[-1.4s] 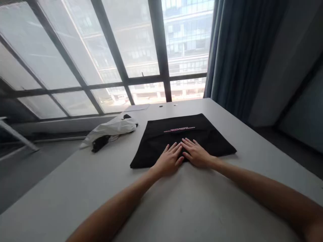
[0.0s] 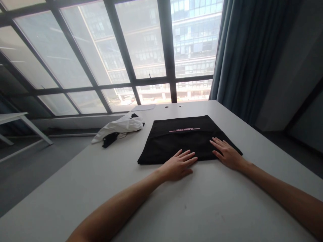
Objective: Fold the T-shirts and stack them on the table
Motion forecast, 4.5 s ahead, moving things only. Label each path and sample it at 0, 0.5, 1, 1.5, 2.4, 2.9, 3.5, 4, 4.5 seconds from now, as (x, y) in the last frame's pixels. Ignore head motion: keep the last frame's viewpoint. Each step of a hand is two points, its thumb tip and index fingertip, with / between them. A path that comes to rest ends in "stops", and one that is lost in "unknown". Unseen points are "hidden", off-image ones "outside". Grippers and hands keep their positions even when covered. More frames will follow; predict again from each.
black T-shirt with pink lettering: (185, 138) (185, 138) (185, 138) (185, 139) (187, 145) (188, 166) (185, 158) (188, 141) (185, 145)
left hand: (193, 172)/(199, 158) (166, 158)/(168, 148) (145, 166)/(150, 154) (141, 161)/(151, 158) (133, 172)/(141, 167) (112, 203)/(127, 196) (106, 182)/(119, 175) (134, 129)/(135, 126) (151, 135)/(150, 136)
right hand: (213, 151)/(209, 141) (213, 152)/(210, 143) (220, 157)/(214, 146) (235, 154)/(224, 150) (251, 165)/(238, 160) (279, 189)/(263, 184) (272, 165)/(261, 156) (236, 120)/(232, 120) (215, 129)/(213, 129)

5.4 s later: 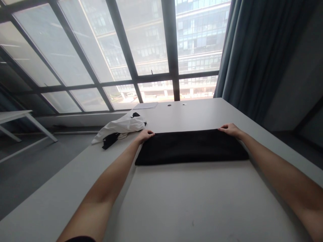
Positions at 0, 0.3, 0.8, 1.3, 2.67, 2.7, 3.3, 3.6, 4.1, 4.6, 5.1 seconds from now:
left hand: (155, 135)/(154, 135) (156, 136)/(154, 136) (154, 136)/(152, 136) (186, 136)/(186, 132) (162, 136)/(161, 132) (161, 136)/(159, 133) (188, 150)/(189, 142) (189, 150)/(190, 142) (193, 154)/(195, 144) (188, 150)/(191, 145) (161, 140)/(158, 135)
right hand: (219, 129)/(220, 131) (219, 128)/(219, 130) (216, 131)/(219, 130) (187, 136)/(186, 131) (211, 130)/(212, 127) (211, 130)/(212, 127) (189, 149)/(187, 140) (195, 142)/(195, 135) (193, 147)/(191, 139) (195, 147)/(192, 141) (195, 145)/(192, 140)

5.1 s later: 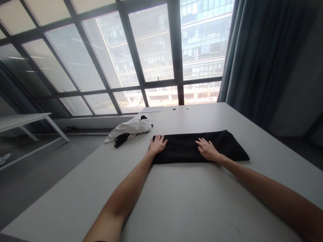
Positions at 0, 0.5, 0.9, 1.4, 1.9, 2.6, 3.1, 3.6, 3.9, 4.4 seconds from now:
left hand: (167, 140)/(164, 136) (171, 141)/(169, 136) (191, 137)/(190, 132) (193, 139)/(191, 134) (188, 138)/(185, 133) (167, 136)/(163, 130) (186, 148)/(184, 141) (200, 157)/(201, 147) (202, 163)/(203, 152) (202, 161)/(203, 152)
right hand: (198, 146)/(196, 141) (215, 136)/(217, 133) (195, 137)/(194, 132) (196, 138)/(197, 134) (216, 136)/(216, 132) (215, 132)/(214, 127) (199, 145)/(195, 139) (228, 132)/(230, 131) (228, 135)/(232, 138) (230, 138)/(232, 137)

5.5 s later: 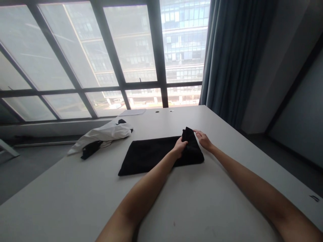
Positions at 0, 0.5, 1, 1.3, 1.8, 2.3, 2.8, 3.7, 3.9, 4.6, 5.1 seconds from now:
black T-shirt with pink lettering: (161, 154) (164, 150) (151, 150) (147, 152) (147, 155) stops
left hand: (191, 141)/(189, 137) (177, 129)/(178, 125) (148, 131)/(147, 128) (135, 140)/(137, 138) (131, 152)/(132, 150) (133, 155)/(135, 148) (151, 156)/(153, 148) (169, 166)/(169, 154) (167, 162)/(169, 153) (145, 146)/(146, 141) (145, 146)/(146, 141)
right hand: (195, 130)/(192, 131) (196, 133)/(189, 131) (168, 164)/(170, 141) (171, 162)/(167, 146) (171, 166)/(164, 152) (171, 167)/(158, 158) (164, 175)/(156, 163) (167, 131)/(160, 134) (177, 129)/(171, 129) (150, 154)/(150, 147) (155, 151)/(153, 146)

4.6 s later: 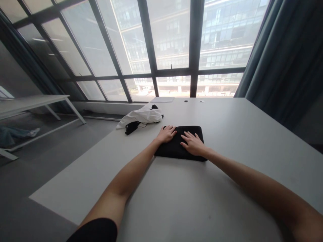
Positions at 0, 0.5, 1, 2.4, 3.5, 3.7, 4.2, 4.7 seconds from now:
right hand: (181, 140)/(181, 134) (186, 138)/(184, 133) (199, 152)/(189, 148) (199, 147)/(192, 142) (195, 150)/(189, 143) (199, 151)/(190, 142) (199, 146)/(192, 139) (198, 145)/(196, 138)

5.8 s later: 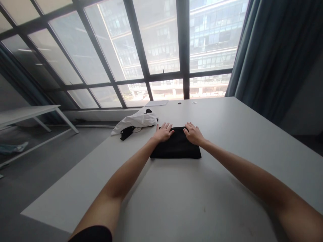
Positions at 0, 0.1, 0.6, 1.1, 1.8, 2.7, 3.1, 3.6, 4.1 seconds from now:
black T-shirt with pink lettering: (177, 143) (177, 143) (177, 143) (177, 143) (177, 143) (176, 143) (176, 143) (174, 142) (191, 138)
left hand: (175, 131)/(174, 126) (179, 133)/(179, 127) (170, 132)/(169, 128) (161, 127)/(162, 124) (171, 136)/(171, 131) (164, 133)/(163, 128) (159, 143)/(155, 144) (162, 139)/(158, 140) (177, 133)/(176, 126)
right hand: (184, 130)/(184, 125) (183, 130)/(184, 125) (183, 133)/(184, 129) (195, 125)/(194, 120) (176, 142)/(175, 136) (191, 127)/(189, 124) (194, 135)/(195, 136) (190, 138)/(194, 137) (207, 130)/(209, 129)

